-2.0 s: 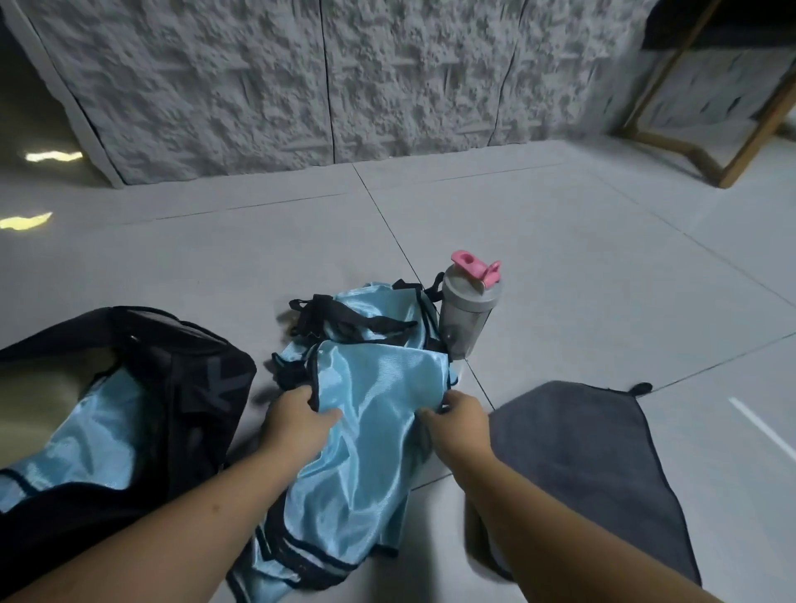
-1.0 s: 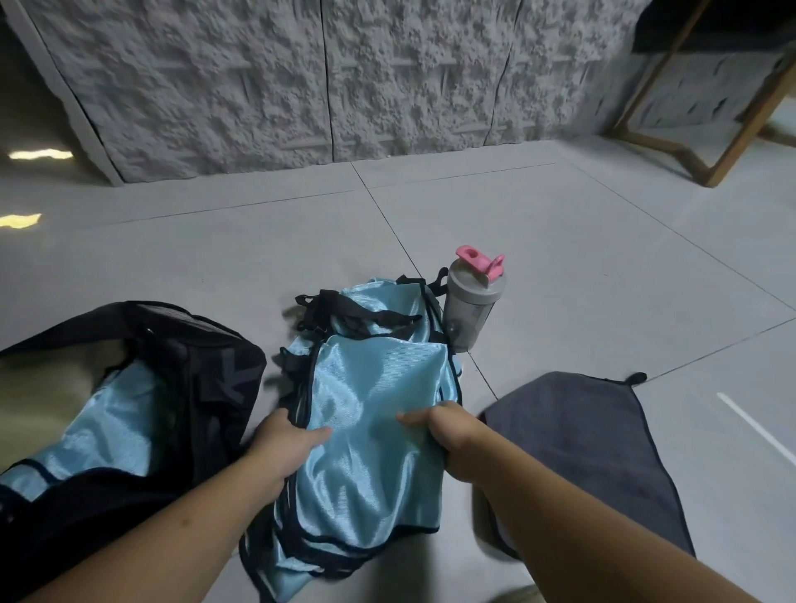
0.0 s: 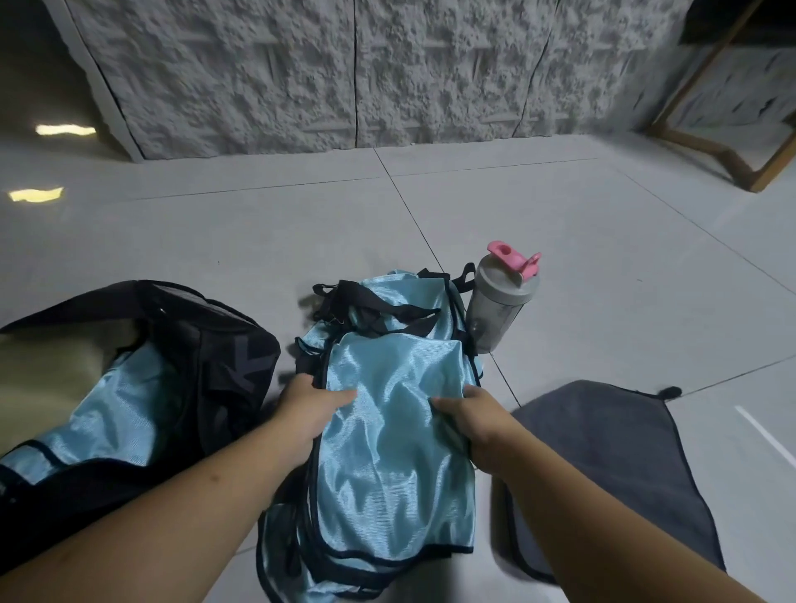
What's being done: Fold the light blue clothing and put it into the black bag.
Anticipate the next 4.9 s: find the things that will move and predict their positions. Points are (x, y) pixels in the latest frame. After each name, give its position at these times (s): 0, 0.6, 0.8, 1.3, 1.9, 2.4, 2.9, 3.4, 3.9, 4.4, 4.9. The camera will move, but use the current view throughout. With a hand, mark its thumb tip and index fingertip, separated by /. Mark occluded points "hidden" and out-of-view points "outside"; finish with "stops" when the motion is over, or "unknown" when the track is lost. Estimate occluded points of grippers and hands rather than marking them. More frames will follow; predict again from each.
light blue satin garment with black trim: (392, 450) (391, 453) (390, 453) (391, 455) (400, 510) (397, 515) (390, 519) (362, 515) (357, 465) (232, 414) outside
left hand: (357, 391)/(337, 391) (347, 374)/(315, 334) (351, 380)/(341, 358) (342, 372)/(338, 356) (328, 547)/(340, 530) (382, 493)/(393, 422) (386, 503)/(378, 475) (378, 500)/(369, 477) (340, 435)/(358, 418) (210, 401)/(239, 372) outside
right hand: (430, 405)/(430, 405) (427, 385)/(426, 393) (434, 394)/(427, 393) (441, 381)/(434, 374) (470, 490)/(459, 473) (446, 481)/(459, 455) (438, 481)/(436, 471) (404, 442)/(407, 432) (400, 398)/(384, 414) (263, 401)/(262, 384) (52, 470)/outside

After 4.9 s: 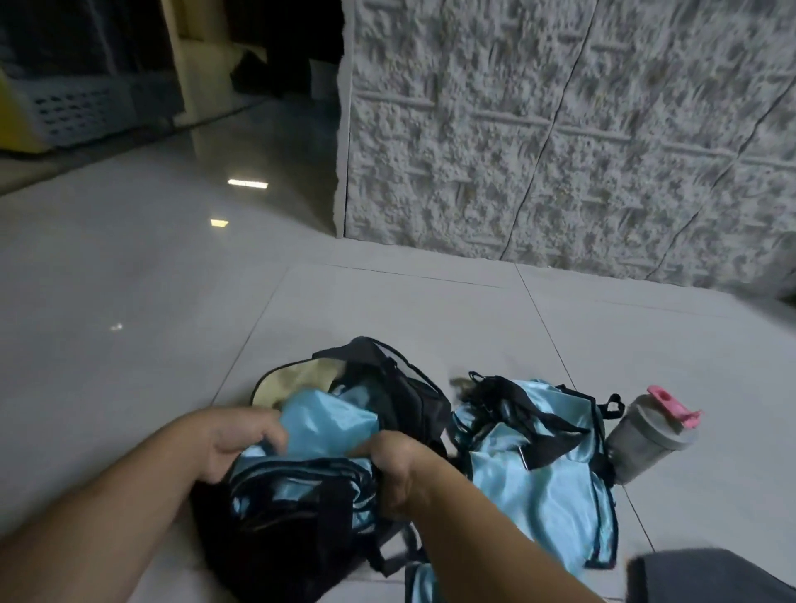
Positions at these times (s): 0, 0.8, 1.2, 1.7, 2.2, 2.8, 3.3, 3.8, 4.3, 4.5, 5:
light blue satin garment with black trim: (311, 454) (354, 417) (363, 430) (363, 429) (347, 438) stops
light blue satin garment with black trim: (541, 504) (541, 504) (541, 504) (541, 504) (541, 504) (524, 562) (522, 561) (520, 557) (514, 567) (513, 569) (519, 571)
left hand: (274, 464)/(302, 454) (324, 404)/(329, 402) (356, 462)/(347, 413) (335, 462)/(358, 416) (538, 491)/(538, 479) (520, 499)/(488, 491) (517, 471)/(495, 469) (506, 479)/(500, 481) (497, 512)/(484, 485) (500, 508)/(486, 494) (511, 511)/(491, 481)
right hand: (348, 459)/(324, 464) (370, 444)/(376, 445) (349, 471)/(368, 465) (360, 460)/(373, 466) (556, 487)/(549, 482) (575, 528)/(584, 515) (573, 504)/(585, 500) (569, 498)/(579, 474) (571, 523)/(569, 500) (572, 513)/(571, 510) (594, 514)/(594, 519)

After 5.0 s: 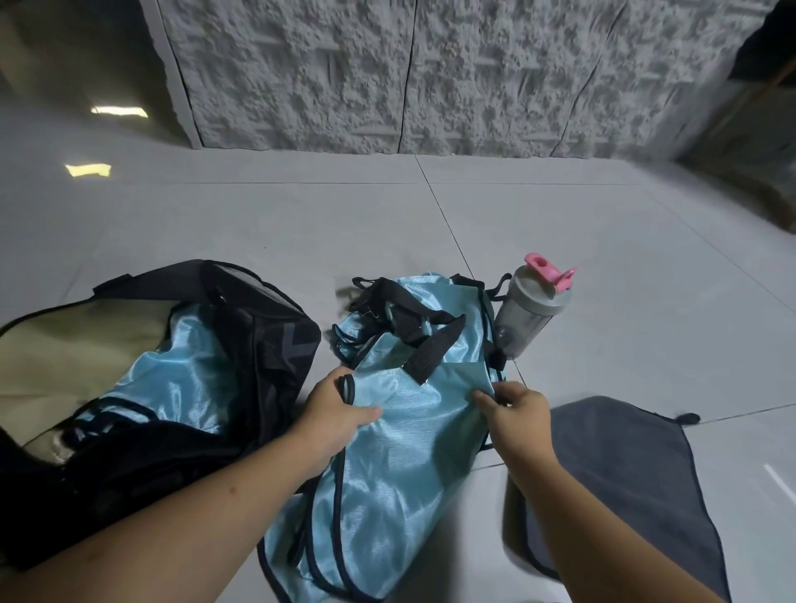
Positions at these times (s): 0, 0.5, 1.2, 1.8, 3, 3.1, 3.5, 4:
light blue satin garment with black trim: (398, 466) (397, 470) (388, 494) (391, 451) (405, 441) (402, 442) (397, 441) (373, 405)
left hand: (386, 412)/(368, 386) (375, 381)/(366, 401) (381, 462)/(360, 443) (364, 389)/(369, 385) (378, 400)/(371, 375) (379, 416)/(370, 373) (370, 421)/(350, 400) (330, 367)/(315, 367)
right hand: (473, 394)/(473, 399) (481, 398)/(476, 404) (444, 455)/(440, 448) (456, 439)/(440, 418) (453, 384)/(448, 380) (444, 405)/(444, 397) (461, 428)/(484, 429) (440, 348)/(437, 356)

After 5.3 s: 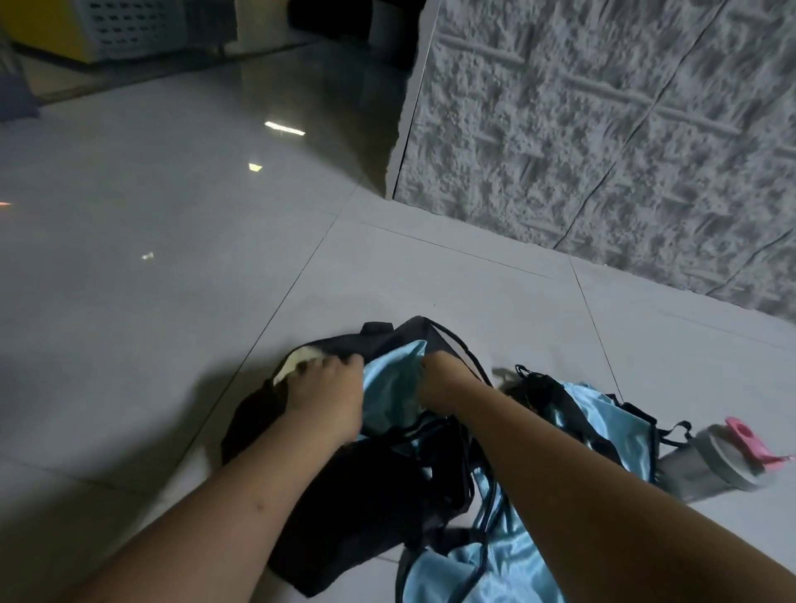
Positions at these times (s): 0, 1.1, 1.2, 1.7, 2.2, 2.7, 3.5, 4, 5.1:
light blue satin garment with black trim: (392, 392) (394, 410) stops
light blue satin garment with black trim: (504, 547) (504, 547) (504, 547) (490, 559) (492, 575) (507, 596) (529, 581) (536, 570) (577, 554)
left hand: (345, 405)/(353, 371) (549, 550)/(540, 552) (533, 582)/(533, 581) (536, 529)/(516, 500) (514, 546)/(507, 536) (550, 524)/(526, 473) (571, 485)/(568, 497) (588, 550)/(564, 485) (664, 491)/(613, 466)
right hand: (421, 379)/(419, 381) (591, 529)/(576, 518) (600, 549)/(590, 528) (599, 559)/(618, 565) (613, 555)/(630, 549) (669, 599)/(624, 561) (680, 566)/(662, 546) (686, 538)/(677, 530) (726, 526)/(728, 536)

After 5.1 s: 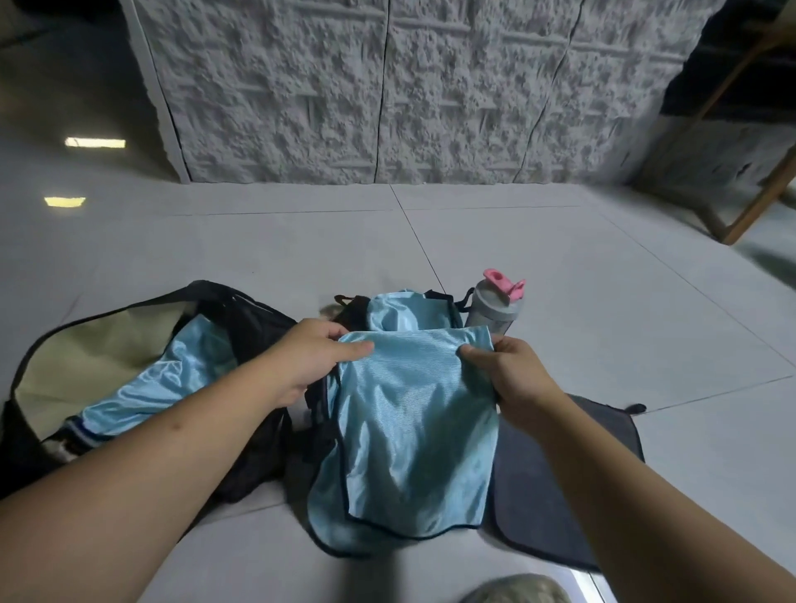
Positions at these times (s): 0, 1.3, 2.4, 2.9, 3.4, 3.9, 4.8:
light blue satin garment with black trim: (410, 429) (393, 462) (396, 457) (382, 400) (202, 316) (165, 371) (172, 354)
left hand: (381, 345)/(369, 345) (360, 417)/(346, 414) (366, 469)/(349, 457) (353, 420)/(353, 407) (175, 347)/(177, 342) (141, 419)/(133, 414) (163, 407)/(174, 380)
right hand: (459, 352)/(458, 359) (438, 421)/(442, 432) (434, 448)/(437, 450) (432, 378)/(432, 379) (262, 281)/(265, 282) (212, 339)/(214, 340) (198, 366)/(193, 327)

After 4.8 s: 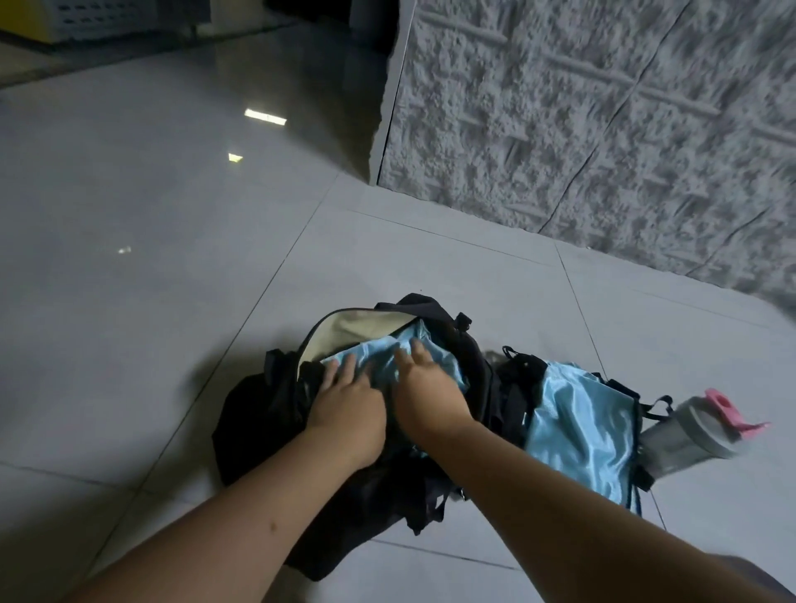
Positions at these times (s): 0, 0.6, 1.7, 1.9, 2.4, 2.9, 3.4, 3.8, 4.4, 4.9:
light blue satin garment with black trim: (388, 363) (371, 379) (372, 389) stops
light blue satin garment with black trim: (582, 433) (582, 433) (582, 433) (589, 467) (591, 468) (584, 511) (578, 563) (576, 564) (578, 567) (573, 575)
left hand: (370, 413)/(375, 385) (343, 438)/(372, 379) (552, 489)/(537, 481) (550, 488)/(526, 472) (579, 505)/(561, 493) (572, 563)/(532, 535) outside/(511, 581) (531, 565)/(524, 563) (581, 512)/(548, 508) (549, 540)/(531, 522)
right hand: (407, 384)/(406, 342) (383, 404)/(378, 377) (624, 509)/(635, 493) (608, 513)/(632, 516) (614, 529)/(615, 522) (604, 566)/(608, 574) outside outside (591, 518)/(597, 523) (597, 555)/(591, 549)

